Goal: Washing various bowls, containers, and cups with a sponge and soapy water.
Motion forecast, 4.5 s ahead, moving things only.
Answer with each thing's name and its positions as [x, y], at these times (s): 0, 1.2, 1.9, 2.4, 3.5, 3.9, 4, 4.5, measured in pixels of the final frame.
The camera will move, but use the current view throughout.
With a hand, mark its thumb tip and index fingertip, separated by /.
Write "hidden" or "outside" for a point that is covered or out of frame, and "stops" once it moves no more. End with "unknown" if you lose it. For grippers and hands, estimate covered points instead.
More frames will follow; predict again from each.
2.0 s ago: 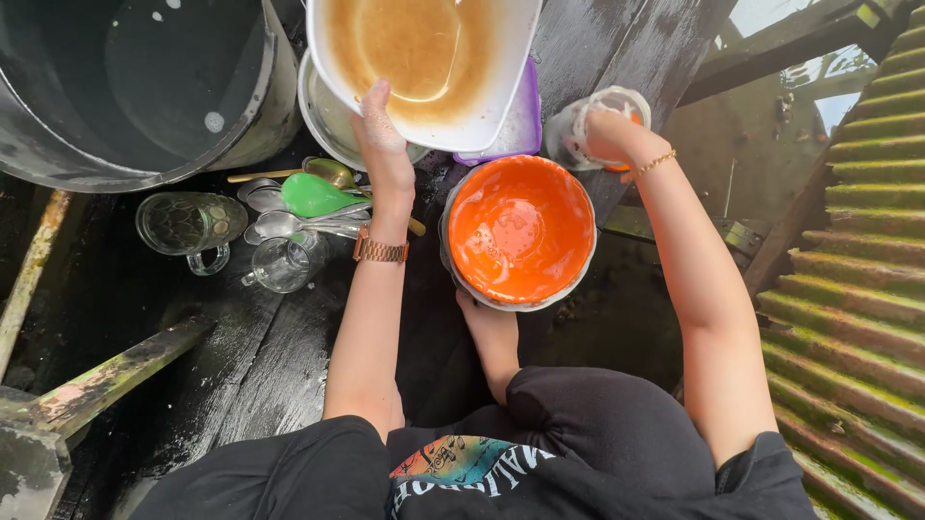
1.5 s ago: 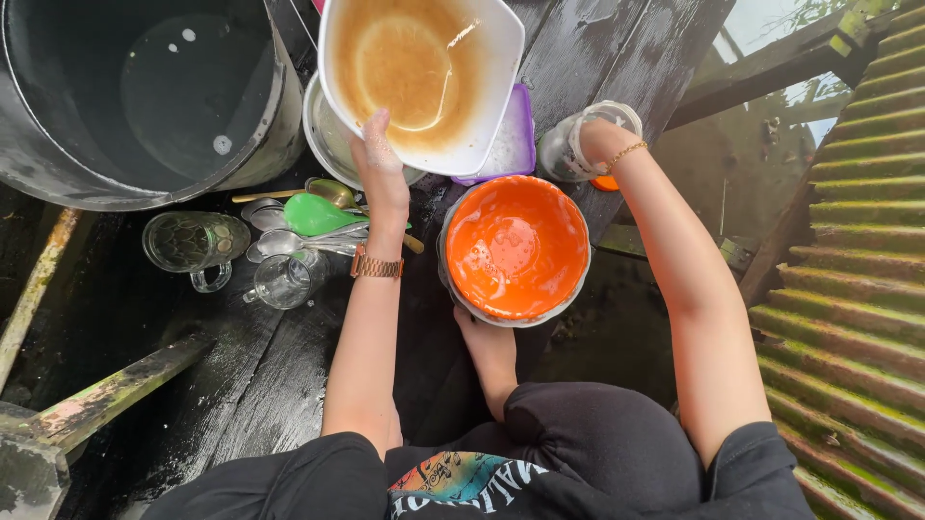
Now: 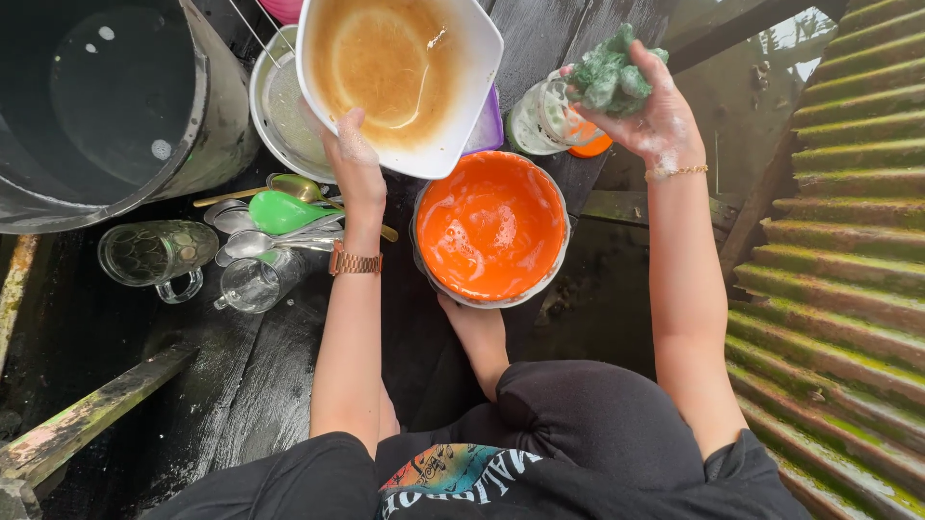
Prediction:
white square bowl with brown stain: [396, 72] [420, 88] [424, 73] [426, 82] [424, 81] [421, 82] [442, 79] [417, 69]
green scrubbing sponge: [613, 77] [550, 62] [390, 150] [403, 138] [406, 151] [393, 152] [388, 112] [398, 146]
left hand: [354, 110]/[318, 76] [354, 113]/[354, 85] [339, 123]/[331, 80] [334, 117]/[351, 90] [339, 97]/[360, 85] [329, 103]/[351, 79] [347, 108]/[379, 89] [322, 114]/[343, 80]
right hand: [640, 44]/[607, 49] [585, 45]/[566, 27] [404, 181]/[391, 125] [423, 166]/[400, 103] [425, 187]/[400, 138] [402, 176]/[402, 143] [393, 147]/[394, 114] [401, 185]/[398, 141]

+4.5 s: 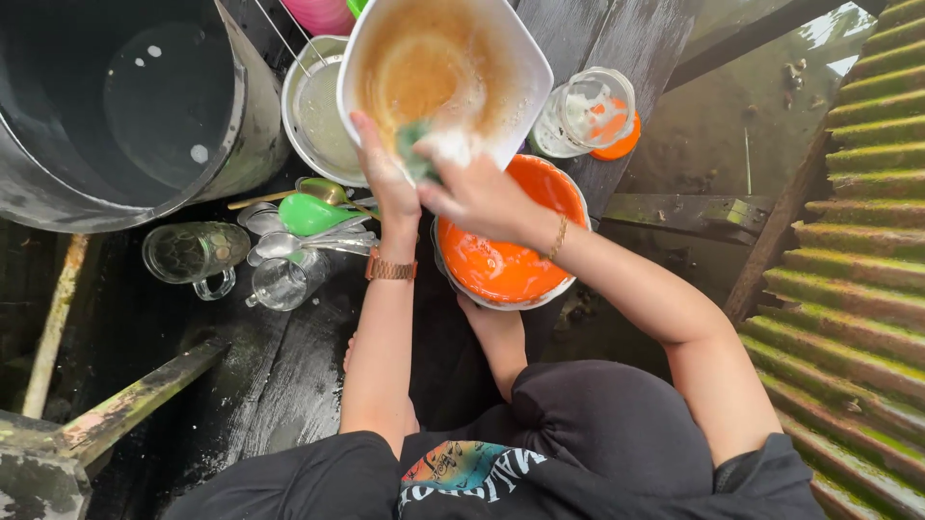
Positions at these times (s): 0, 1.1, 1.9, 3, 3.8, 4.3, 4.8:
white square bowl with brown stain: [442, 75] [439, 76] [443, 79] [472, 82] [434, 89] [446, 105] [414, 80]
green scrubbing sponge: [422, 150] [464, 119] [484, 81] [400, 110] [449, 152] [480, 153] [429, 153]
left hand: [350, 119]/[370, 86] [358, 111]/[391, 84] [371, 113]/[386, 85] [359, 106]/[401, 90] [336, 97]/[367, 75] [376, 108]/[404, 98] [338, 98]/[376, 77]
right hand: [425, 188]/[422, 146] [463, 179]/[455, 167] [460, 141]/[460, 112] [410, 171]/[390, 127] [480, 187]/[467, 175] [489, 214]/[465, 171] [443, 177]/[427, 151]

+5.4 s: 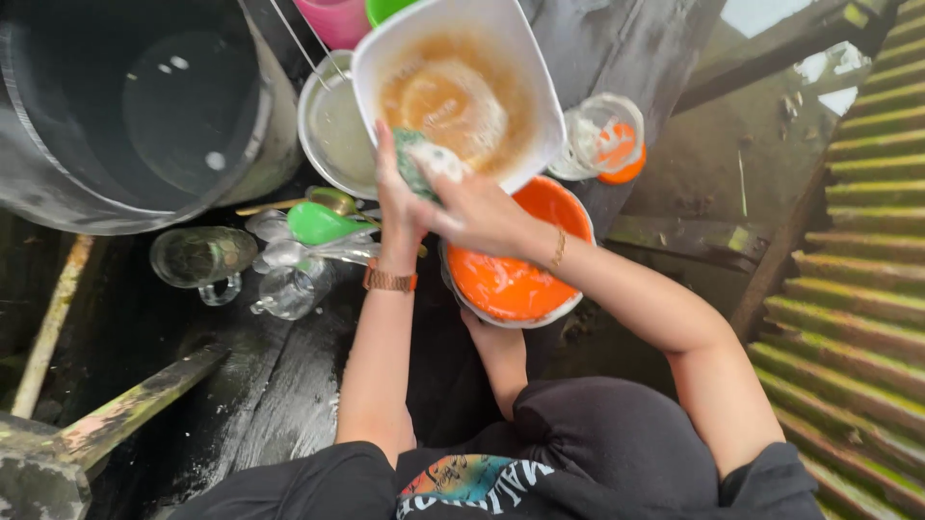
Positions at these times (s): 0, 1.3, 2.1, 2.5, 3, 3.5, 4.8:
white square bowl with brown stain: [460, 98] [494, 115] [482, 95] [485, 97] [476, 85] [458, 95] [446, 97]
green scrubbing sponge: [421, 163] [445, 175] [454, 174] [478, 166] [474, 146] [469, 139] [437, 160]
left hand: [376, 129]/[400, 109] [394, 125]/[426, 109] [393, 128]/[414, 108] [412, 130]/[440, 121] [393, 123]/[416, 108] [385, 128]/[417, 109] [362, 126]/[399, 105]
right hand: [426, 209]/[424, 160] [457, 218]/[434, 174] [479, 209]/[443, 178] [476, 212]/[463, 176] [446, 200]/[469, 164] [486, 181]/[468, 170] [459, 171]/[434, 141]

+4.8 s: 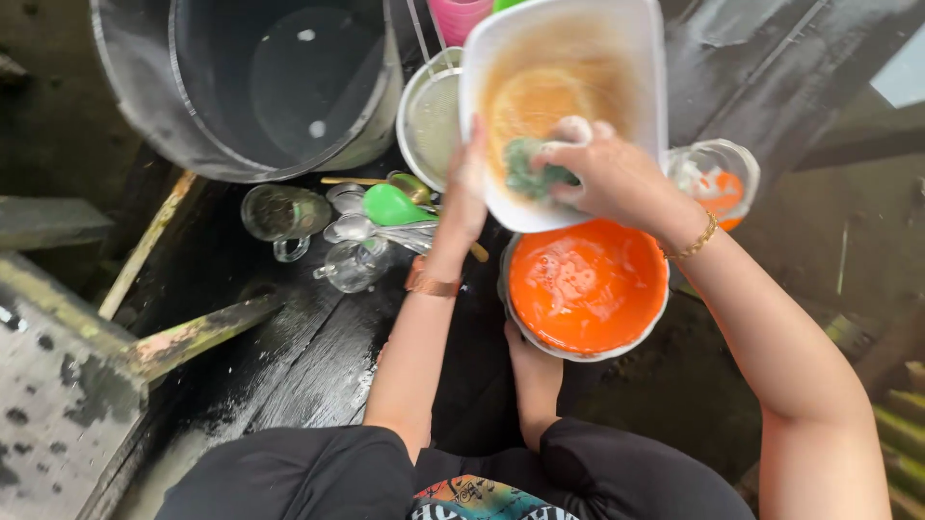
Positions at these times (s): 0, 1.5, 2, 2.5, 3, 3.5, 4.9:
white square bowl with brown stain: [562, 108] [575, 153] [559, 143] [567, 145] [588, 158] [598, 180] [609, 188]
green scrubbing sponge: [538, 168] hidden [678, 101] [628, 131] [575, 155] [637, 74] [686, 60]
left hand: [476, 121]/[511, 108] [472, 106]/[504, 101] [482, 123]/[514, 111] [539, 138]/[557, 127] [567, 178]/[577, 167] [585, 192]/[589, 170] [551, 184]/[565, 158]
right hand: [556, 183]/[540, 149] [623, 205]/[622, 135] [728, 64]/[671, 63] [586, 161]/[634, 98] [566, 155]/[574, 112] [600, 96]/[599, 71] [661, 68]/[659, 74]

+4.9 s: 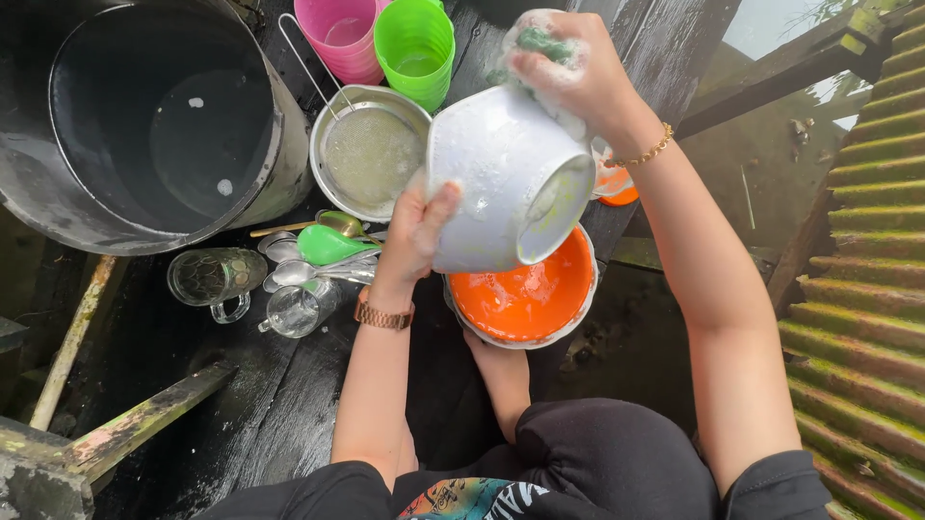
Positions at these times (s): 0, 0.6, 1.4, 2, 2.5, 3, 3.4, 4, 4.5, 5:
white square bowl with brown stain: [506, 181] [506, 179] [484, 171] [490, 140] [495, 182] [484, 151] [473, 160] [497, 145] [490, 191] [476, 170]
green scrubbing sponge: [541, 52] [532, 44] [518, 84] [572, 56] [501, 84] [467, 117] [479, 109] [577, 46] [450, 148] [506, 101]
left hand: [449, 188]/[461, 160] [449, 182]/[464, 171] [450, 187]/[454, 171] [423, 182]/[431, 154] [461, 177]/[472, 157] [432, 160]/[445, 135] [425, 169]/[439, 147] [420, 188]/[434, 148] [463, 186]/[470, 167] [452, 174]/[459, 161]
right hand: [521, 63]/[522, 68] [509, 67]/[510, 50] [495, 92]/[496, 73] [567, 47]/[555, 42] [471, 111]/[474, 76] [462, 125]/[461, 93] [486, 116]/[483, 82] [568, 43]/[556, 40] [449, 158]/[447, 120] [484, 124]/[470, 91]

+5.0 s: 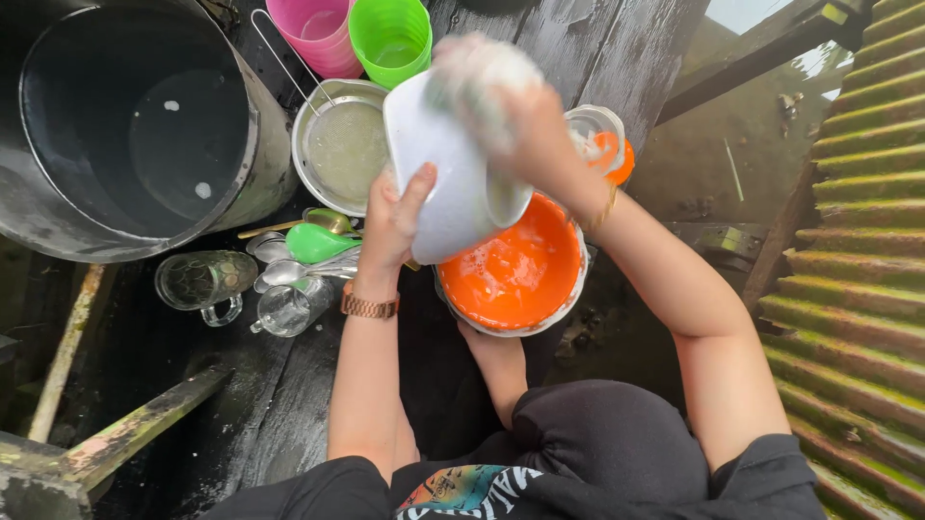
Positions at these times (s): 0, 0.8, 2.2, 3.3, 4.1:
white square bowl with brown stain: [454, 165] [463, 173] [490, 195] [455, 172] [461, 170]
green scrubbing sponge: [474, 92] [470, 88] [477, 85] [480, 111] [476, 61]
left hand: [429, 170]/[436, 157] [456, 183]/[459, 167] [458, 191]/[469, 169] [407, 161]/[427, 149] [424, 171]/[439, 177]
right hand: [453, 117]/[436, 84] [452, 110]/[454, 94] [460, 105]/[456, 77] [467, 141]/[459, 104] [455, 88]/[437, 51]

